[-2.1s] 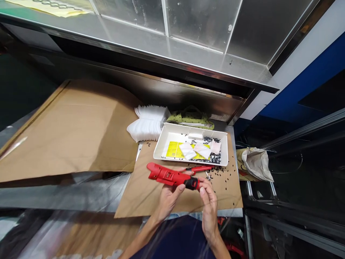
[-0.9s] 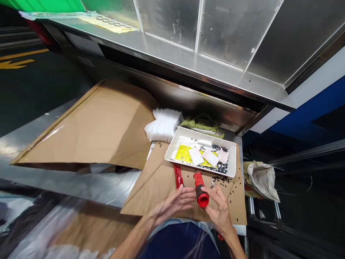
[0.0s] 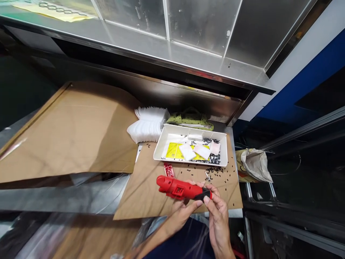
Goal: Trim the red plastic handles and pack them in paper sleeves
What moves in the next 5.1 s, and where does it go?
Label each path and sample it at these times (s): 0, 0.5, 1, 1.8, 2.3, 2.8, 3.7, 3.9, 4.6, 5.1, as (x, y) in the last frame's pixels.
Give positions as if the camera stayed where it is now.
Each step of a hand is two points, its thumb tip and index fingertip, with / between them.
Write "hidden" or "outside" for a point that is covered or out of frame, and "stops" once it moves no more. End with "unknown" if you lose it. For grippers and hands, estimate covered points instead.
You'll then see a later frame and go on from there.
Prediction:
red plastic handle with black grip: (184, 189) (184, 191) (181, 192) (181, 182) (162, 170) (180, 174) (188, 185) (188, 187) (193, 190) (195, 191)
metal nail clipper: (208, 175) (208, 175) (208, 175) (208, 175) (208, 175) (207, 172) (205, 216) (195, 221) (192, 222) (199, 224)
left hand: (201, 199)/(200, 186) (201, 199)/(197, 189) (199, 195)/(194, 184) (184, 186)/(190, 171) (164, 174)/(174, 162) (181, 169)/(191, 173) (191, 180)/(201, 173) (193, 182)/(204, 174) (195, 185)/(207, 175) (198, 185)/(208, 176)
right hand: (205, 197)/(201, 189) (204, 196)/(200, 191) (205, 196)/(201, 189) (222, 194)/(218, 200) (220, 180)/(218, 178) (209, 174)/(208, 174) (218, 220)/(229, 205) (208, 228)/(217, 222) (201, 229)/(211, 229) (204, 225)/(210, 234)

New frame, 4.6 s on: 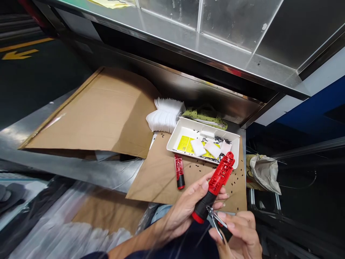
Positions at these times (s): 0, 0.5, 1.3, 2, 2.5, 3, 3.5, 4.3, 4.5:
red plastic handle with black grip: (215, 187) (216, 188) (219, 190) (220, 189) (221, 191) (222, 191) stops
metal nail clipper: (218, 222) (219, 223) (222, 222) (234, 225) (224, 222) (226, 221) (231, 222) (231, 221) (227, 219)
left hand: (212, 182)/(220, 174) (214, 182)/(221, 175) (215, 181)/(221, 176) (217, 182)/(225, 179) (218, 183)/(224, 179) (217, 181)/(224, 179) (219, 181)/(225, 177) stops
right hand: (216, 228)/(225, 230) (215, 224)/(222, 234) (217, 227)/(226, 232) (230, 232)/(241, 238) (220, 225)/(229, 232) (219, 228)/(230, 233) (224, 227)/(235, 233) (225, 226)/(237, 230) (220, 224)/(231, 228)

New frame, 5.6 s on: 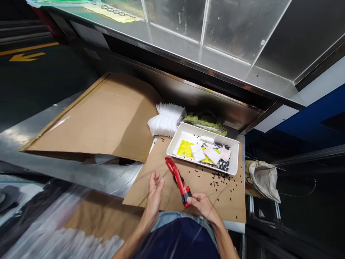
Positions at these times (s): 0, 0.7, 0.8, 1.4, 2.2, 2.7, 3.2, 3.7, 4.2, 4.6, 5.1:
red plastic handle with black grip: (184, 180) (207, 185) (212, 189) (214, 197) (216, 199) (219, 202) (221, 204) stops
metal nail clipper: hidden (247, 215) (247, 223) (228, 236) (224, 234) (224, 237) (226, 237) (228, 238) (237, 236) (228, 234) (238, 243)
left hand: (163, 176)/(156, 172) (209, 168)/(217, 183) (212, 173)/(221, 185) (220, 190)/(224, 182) (223, 193)/(227, 182) (225, 198)/(229, 181) (225, 198)/(230, 184) (227, 197)/(231, 185) (226, 196)/(232, 184) (229, 198)/(234, 186) (230, 198)/(234, 183)

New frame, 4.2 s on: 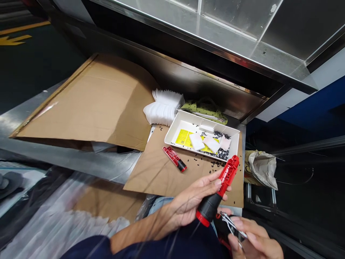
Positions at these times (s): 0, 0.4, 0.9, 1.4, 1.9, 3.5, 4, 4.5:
red plastic handle with black grip: (219, 191) (219, 192) (219, 192) (220, 193) (219, 192) (186, 149) (195, 149) (204, 150)
metal nail clipper: (233, 226) (224, 223) (234, 232) (222, 227) (234, 235) (202, 171) stops
white wiping pad: (212, 144) (212, 144) (212, 144) (212, 144) (212, 144) (212, 138) (223, 136) (228, 133)
left hand: (223, 183)/(230, 172) (227, 186)/(233, 174) (227, 186)/(232, 171) (226, 190)/(232, 173) (227, 189)/(231, 173) (185, 144)/(189, 139) unknown
right hand: (228, 236)/(245, 234) (224, 231)/(235, 232) (231, 238)/(242, 243) (221, 233)/(232, 235) (231, 240)/(245, 242) (214, 142)/(214, 137) (224, 147)/(222, 136) (229, 143)/(229, 127)

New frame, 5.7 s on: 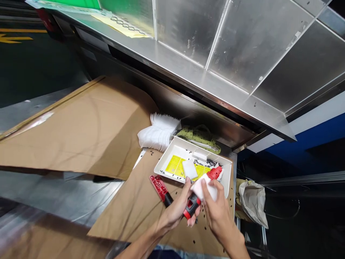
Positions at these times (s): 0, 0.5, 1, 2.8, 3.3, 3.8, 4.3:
red plastic handle with black grip: (201, 194) (201, 193) (201, 196) (192, 238) (194, 234) (196, 235) (197, 236)
white wiping pad: (204, 189) (219, 173) (219, 173) (209, 237) (210, 220) (212, 231) (209, 225)
left hand: (191, 174)/(208, 189) (190, 175)/(205, 181) (191, 177)/(204, 181) (198, 243)/(199, 232) (198, 243)/(199, 229) unknown
right hand: (208, 197)/(204, 177) (219, 185)/(218, 167) (219, 181)/(221, 166) (209, 244)/(207, 224) (210, 232)/(208, 218) (213, 235)/(209, 229) (212, 228)/(206, 227)

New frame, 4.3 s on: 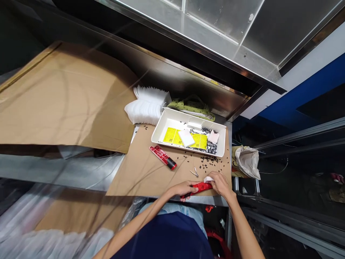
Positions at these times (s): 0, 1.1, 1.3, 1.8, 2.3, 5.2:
red plastic handle with black grip: (198, 189) (198, 189) (198, 189) (196, 190) (198, 188) (225, 135)

